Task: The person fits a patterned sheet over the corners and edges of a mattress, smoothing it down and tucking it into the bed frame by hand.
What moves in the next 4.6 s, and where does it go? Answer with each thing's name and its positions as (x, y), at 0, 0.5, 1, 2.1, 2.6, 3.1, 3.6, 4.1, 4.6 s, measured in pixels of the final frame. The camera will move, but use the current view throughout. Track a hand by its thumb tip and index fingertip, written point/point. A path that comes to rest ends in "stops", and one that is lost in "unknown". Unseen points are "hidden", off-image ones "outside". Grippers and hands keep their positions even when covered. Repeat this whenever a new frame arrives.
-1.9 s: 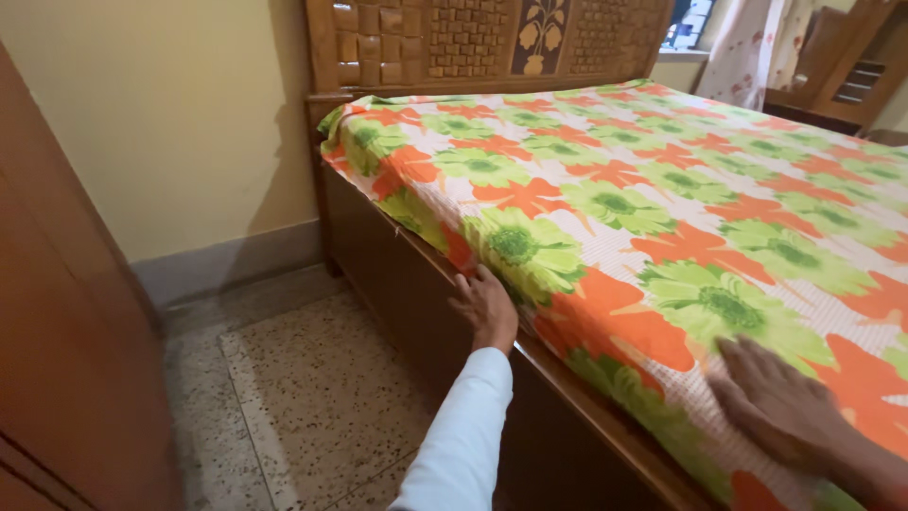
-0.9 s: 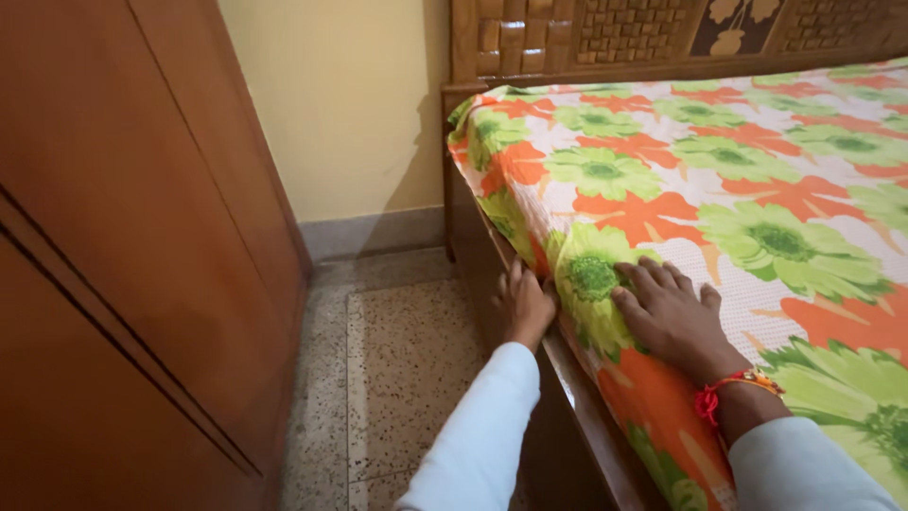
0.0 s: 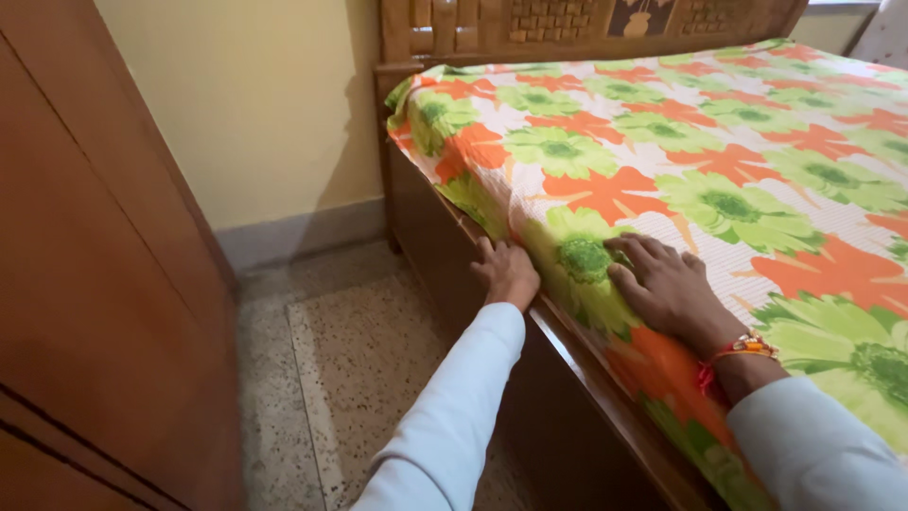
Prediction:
green and orange floral bedsheet: (717, 203) (724, 204) (719, 199) (740, 212) (758, 224) (770, 217) (757, 218) (757, 223) (740, 218)
left hand: (525, 269)/(516, 254) (533, 272)/(524, 257) (533, 271)/(517, 263) (602, 359)/(592, 349) (620, 384)/(601, 362) (619, 372)/(606, 358) (624, 374)/(608, 360) (623, 389)/(622, 370) (635, 375)/(631, 365)
right hand: (613, 269)/(610, 240) (602, 265)/(603, 239) (600, 266)/(602, 241) (645, 391)/(688, 322) (717, 406)/(734, 344) (794, 456)/(819, 397) (748, 469)/(774, 400) outside/(836, 461) (836, 491)/(843, 447)

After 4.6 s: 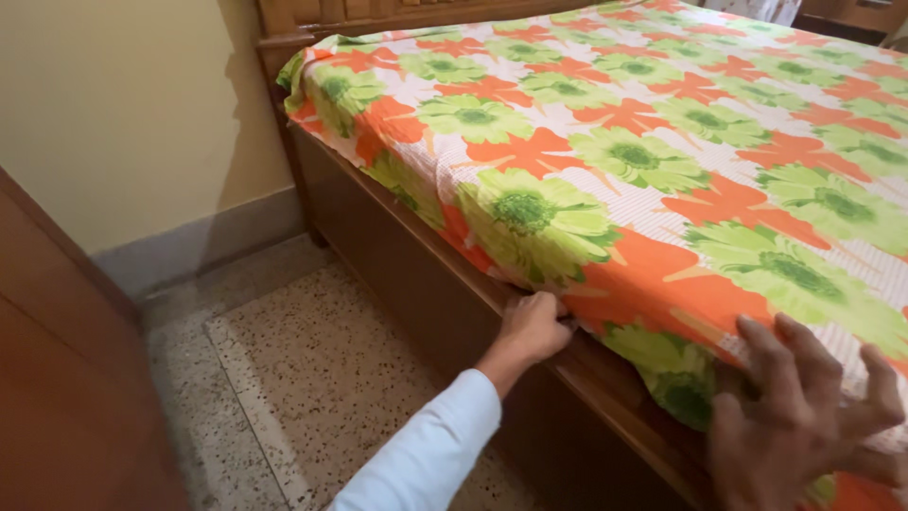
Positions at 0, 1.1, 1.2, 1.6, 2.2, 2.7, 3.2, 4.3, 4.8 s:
green and orange floral bedsheet: (645, 163) (626, 156) (629, 159) (635, 163) (681, 183) (710, 182) (632, 142) (617, 152) (615, 149)
left hand: (574, 323)/(568, 314) (567, 315)/(565, 314) (563, 309)/(563, 310) (546, 293)/(551, 302) (548, 324)/(544, 324) (623, 326)/(691, 281) (542, 251)/(521, 221) (437, 229)/(423, 216) (434, 228)/(424, 222)
right hand: (748, 384)/(750, 347) (703, 349)/(705, 306) (680, 356)/(687, 314) (630, 384)/(630, 362) (612, 385)/(626, 372) (739, 423)/(717, 413) (655, 290)/(656, 245) (551, 249)/(541, 223) (551, 248)/(543, 224)

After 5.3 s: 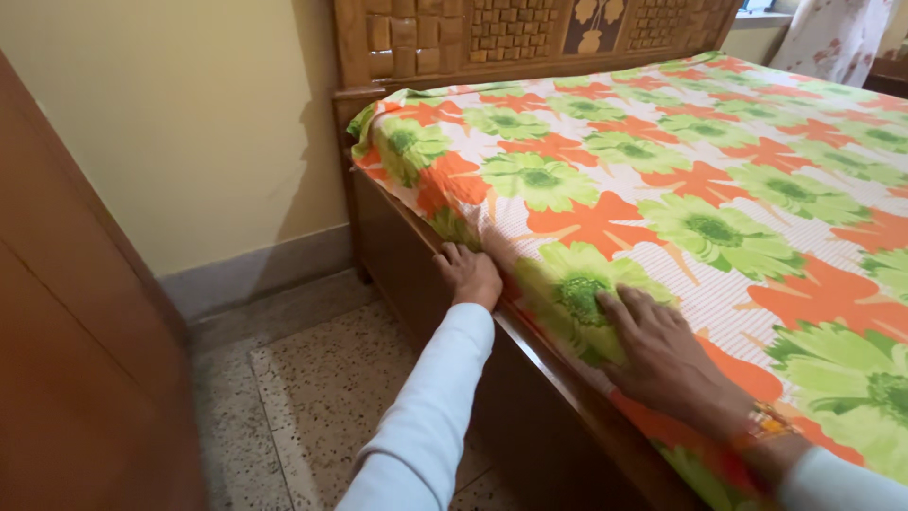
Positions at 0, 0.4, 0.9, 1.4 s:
green and orange floral bedsheet: (705, 227) (703, 235) (710, 230) (724, 240)
left hand: (482, 270)/(473, 263) (531, 311)/(521, 305) (558, 371)/(543, 361) (551, 369)/(542, 358)
right hand: (597, 363)/(598, 286) (578, 342)/(587, 282) (583, 360)/(579, 276) (596, 391)/(575, 352)

